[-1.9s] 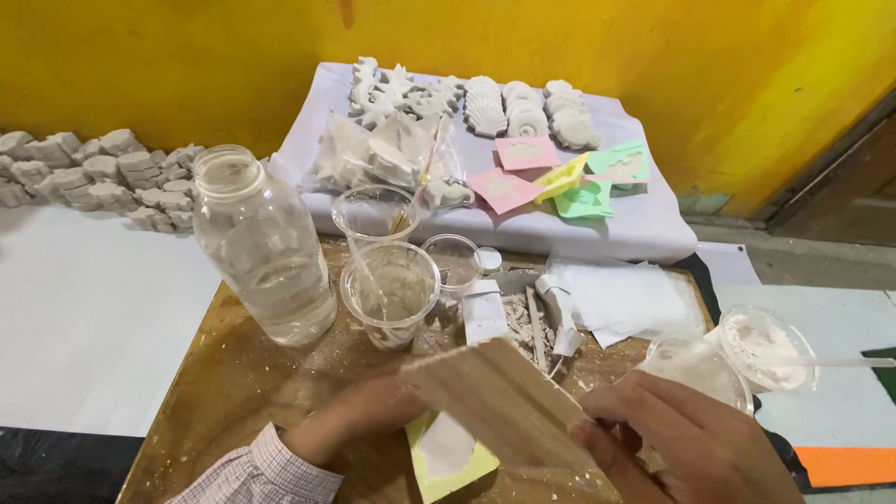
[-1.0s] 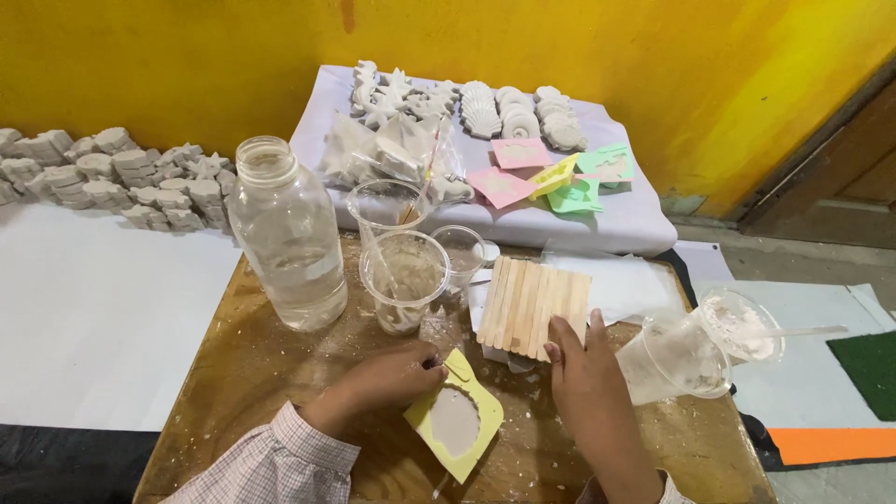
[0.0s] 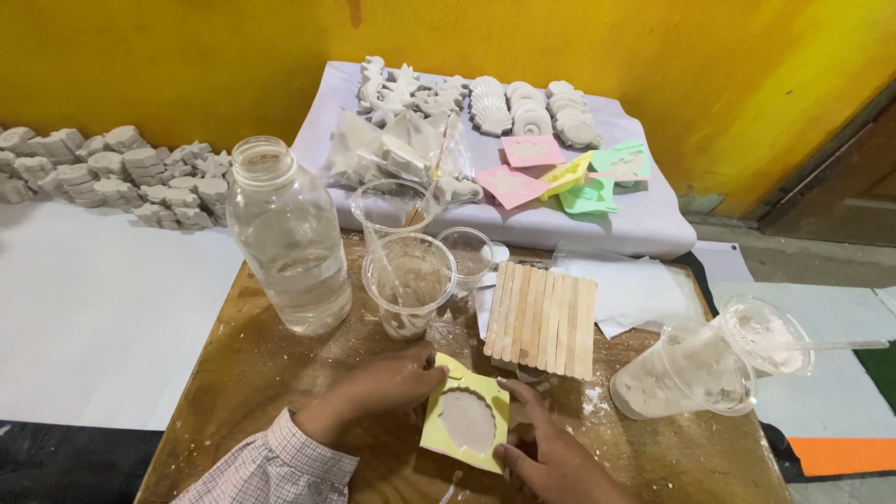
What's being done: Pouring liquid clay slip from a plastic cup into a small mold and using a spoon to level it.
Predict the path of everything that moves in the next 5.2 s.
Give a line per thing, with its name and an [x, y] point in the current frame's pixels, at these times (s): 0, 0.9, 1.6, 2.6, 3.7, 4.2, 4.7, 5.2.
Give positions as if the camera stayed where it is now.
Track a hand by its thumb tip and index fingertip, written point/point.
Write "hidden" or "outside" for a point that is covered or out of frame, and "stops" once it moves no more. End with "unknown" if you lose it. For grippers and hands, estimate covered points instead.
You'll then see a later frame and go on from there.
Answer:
left hand: [447, 369]/[433, 360] [432, 402]/[424, 404] [423, 417]/[423, 408] [419, 406]/[424, 405] [418, 404]/[421, 404] [419, 405]/[421, 409] [414, 404]/[423, 396] [414, 403]/[420, 403]
right hand: [497, 446]/[503, 378] [525, 433]/[510, 375] [513, 418]/[493, 383] stops

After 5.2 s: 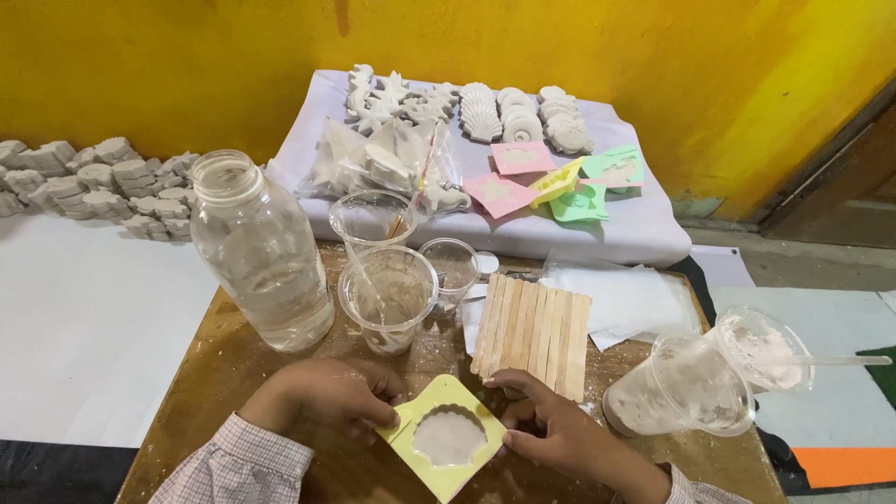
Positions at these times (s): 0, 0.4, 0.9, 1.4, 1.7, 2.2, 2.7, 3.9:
right hand: [501, 435]/[485, 388] [502, 434]/[482, 393] [500, 420]/[509, 426] [494, 423]/[507, 441] [494, 425]/[507, 443] [497, 425]/[514, 447] [501, 420]/[512, 441] [574, 413]/[577, 370]

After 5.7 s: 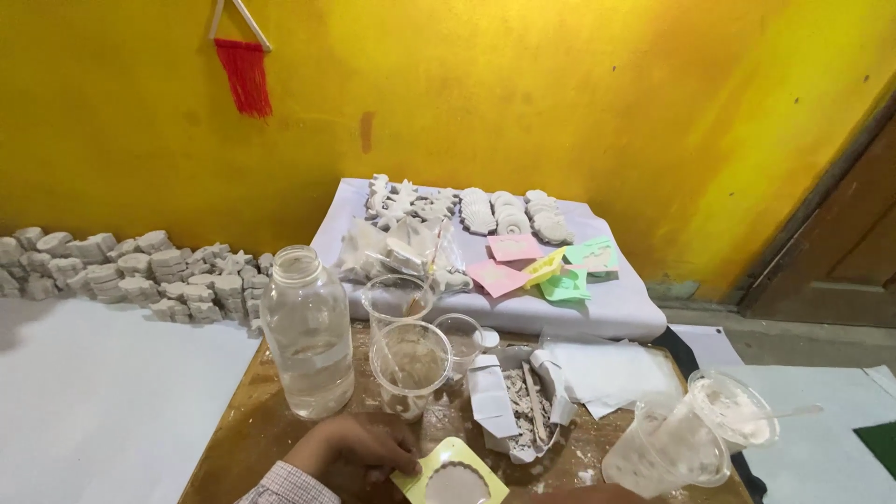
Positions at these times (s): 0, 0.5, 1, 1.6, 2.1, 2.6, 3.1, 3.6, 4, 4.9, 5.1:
square panel of wooden popsicle sticks: hidden [500, 501] [512, 442] [484, 498] [526, 456] [517, 455] [509, 454] [500, 454] [506, 454] [495, 497] [489, 486]
left hand: [415, 474]/[415, 469] [424, 454]/[423, 458] [425, 469]/[415, 470] [420, 471]/[417, 469] stops
right hand: outside [558, 495]/outside [550, 485]/[579, 498] [540, 481]/[557, 492] outside [541, 491]/outside outside outside [529, 496]/outside [532, 499]/outside [541, 495]/outside

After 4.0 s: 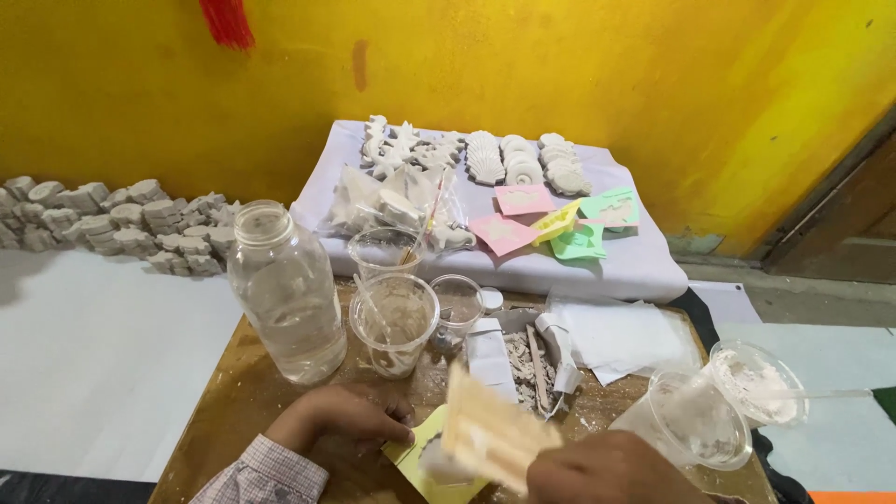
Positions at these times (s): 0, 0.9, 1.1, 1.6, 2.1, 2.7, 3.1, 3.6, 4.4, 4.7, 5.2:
square panel of wooden popsicle sticks: [498, 437] [484, 486] [479, 472] outside [490, 456] [467, 492] [467, 499] [494, 427] [479, 464] [474, 476] [497, 433]
right hand: [522, 484]/[549, 499] [525, 490]/outside [535, 482]/[557, 495] [537, 496]/[525, 496] outside outside [524, 485]/[557, 497] [526, 488]/[554, 503] outside outside/[540, 501] [520, 482]/[544, 495]

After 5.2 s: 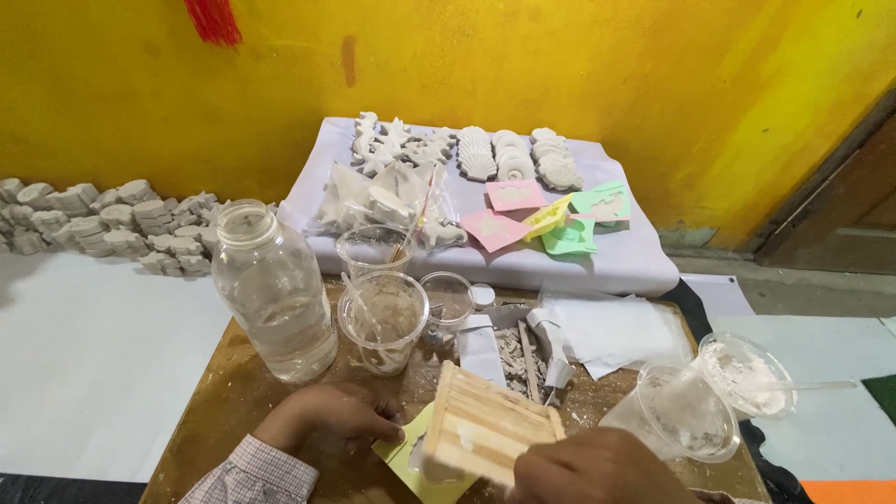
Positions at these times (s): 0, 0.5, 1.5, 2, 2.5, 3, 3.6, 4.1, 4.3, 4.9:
square panel of wooden popsicle sticks: [490, 430] hidden hidden [465, 465] [497, 428] hidden hidden [465, 482] [484, 436] [481, 437]
pale yellow square shell mold: [430, 454] [440, 457] [437, 455] [438, 452] [429, 456] [440, 458] [439, 454] [439, 455] [407, 453] [439, 452]
right hand: [512, 479]/[536, 491] [513, 489]/outside [592, 461]/[603, 466] [553, 484]/[555, 500] [518, 463]/[551, 481] outside outside/[501, 468] [509, 496]/[508, 479] [484, 500]/outside [614, 471]/[640, 459]

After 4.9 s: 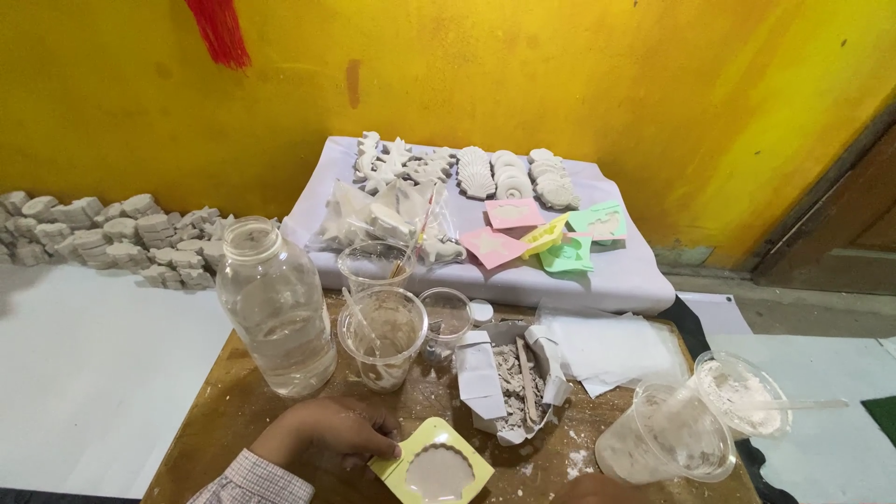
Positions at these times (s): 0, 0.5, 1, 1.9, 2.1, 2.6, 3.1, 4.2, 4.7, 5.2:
square panel of wooden popsicle sticks: [479, 452] [476, 453] [473, 454] [487, 428] [479, 439] [448, 488] [472, 459] [449, 466] [453, 475] hidden
right hand: [613, 490]/[638, 478] outside [509, 476]/[548, 499] [518, 479]/[549, 499] [499, 502]/outside [520, 462]/[545, 489] [502, 502]/outside [515, 473]/[525, 478] [511, 499]/outside outside

